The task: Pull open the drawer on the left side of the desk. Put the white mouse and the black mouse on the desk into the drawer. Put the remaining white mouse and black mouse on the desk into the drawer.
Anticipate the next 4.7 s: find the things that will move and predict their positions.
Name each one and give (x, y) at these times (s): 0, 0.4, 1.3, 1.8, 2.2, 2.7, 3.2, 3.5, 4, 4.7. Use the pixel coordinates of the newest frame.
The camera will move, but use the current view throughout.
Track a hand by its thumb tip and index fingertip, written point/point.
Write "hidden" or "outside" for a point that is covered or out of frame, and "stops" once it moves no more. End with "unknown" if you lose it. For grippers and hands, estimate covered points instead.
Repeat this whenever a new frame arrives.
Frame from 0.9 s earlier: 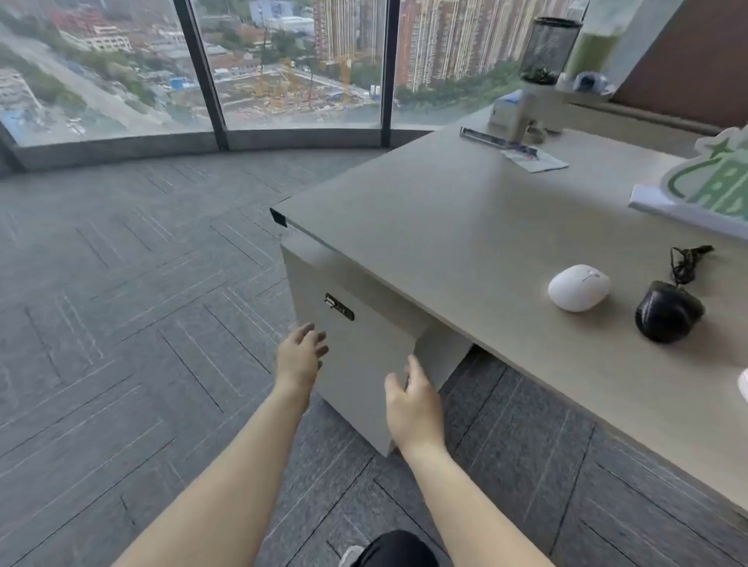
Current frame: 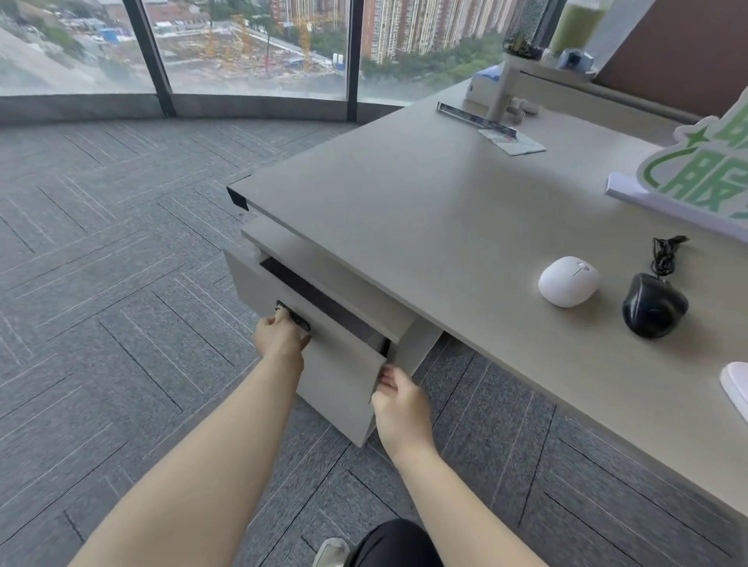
beige cabinet drawer: (313, 316) (260, 376) (234, 390) stops
rounded white wireless mouse: (569, 282) (569, 282) (569, 282) (569, 282) (575, 273) (315, 195) (222, 339) (233, 355) hidden hidden
black wired mouse: (654, 305) (654, 305) (654, 305) (654, 305) (655, 295) (552, 176) (296, 325) (294, 342) (311, 370) (311, 370)
flat pinkish-white mouse: (737, 387) (737, 387) (737, 387) (737, 387) (737, 387) (737, 387) hidden hidden hidden outside
left hand: (282, 314)/(289, 318) (183, 393)/(191, 394) (112, 425)/(129, 407) (584, 300)/(570, 253) (584, 286)/(568, 256) (336, 205)/(296, 166) (231, 344)/(210, 328) (243, 361)/(222, 347) (255, 322)/(252, 303) outside
right hand: (377, 400)/(369, 373) (308, 504)/(285, 489) (334, 498)/(304, 481) (629, 303)/(654, 271) (644, 307)/(629, 293) (527, 191)/(542, 122) (288, 337)/(281, 316) (288, 369)/(287, 346) (329, 316)/(318, 306) outside

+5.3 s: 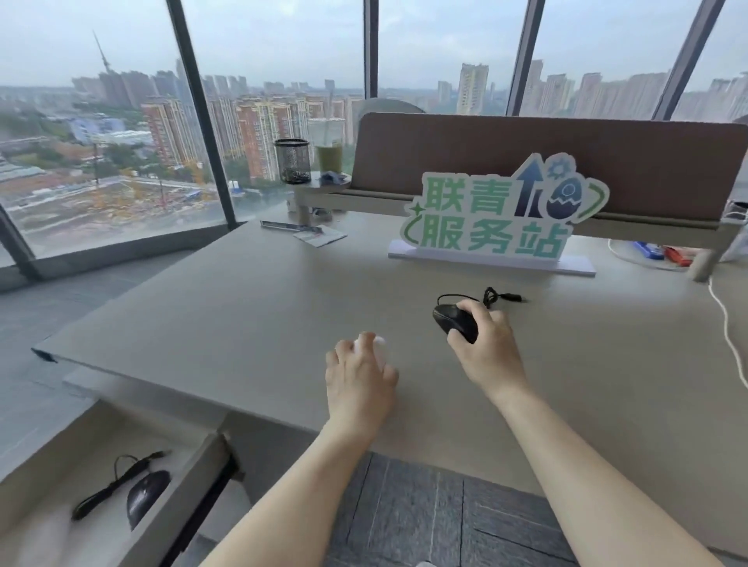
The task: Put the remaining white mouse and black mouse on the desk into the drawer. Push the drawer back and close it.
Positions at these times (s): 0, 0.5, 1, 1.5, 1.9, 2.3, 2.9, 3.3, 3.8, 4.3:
beige cabinet drawer: (99, 497) (99, 497) (99, 497) (99, 497) (99, 497) (99, 497) (110, 507) (156, 457) (179, 429) (178, 426)
flat pinkish-white mouse: (373, 352) (4, 490) outside outside outside outside outside outside hidden hidden
black wired mouse: (457, 323) (125, 372) (34, 550) outside outside outside outside outside hidden hidden
left hand: (385, 364)/(373, 337) (21, 501)/outside outside outside outside outside outside (83, 509)/(73, 479) (154, 453)/(143, 428) (156, 450)/(147, 427)
right hand: (452, 333)/(454, 309) (127, 383)/(131, 346) (25, 563)/(44, 528) outside/(66, 561) outside outside outside (147, 527)/(205, 470) (202, 452)/(245, 426) (214, 450)/(235, 441)

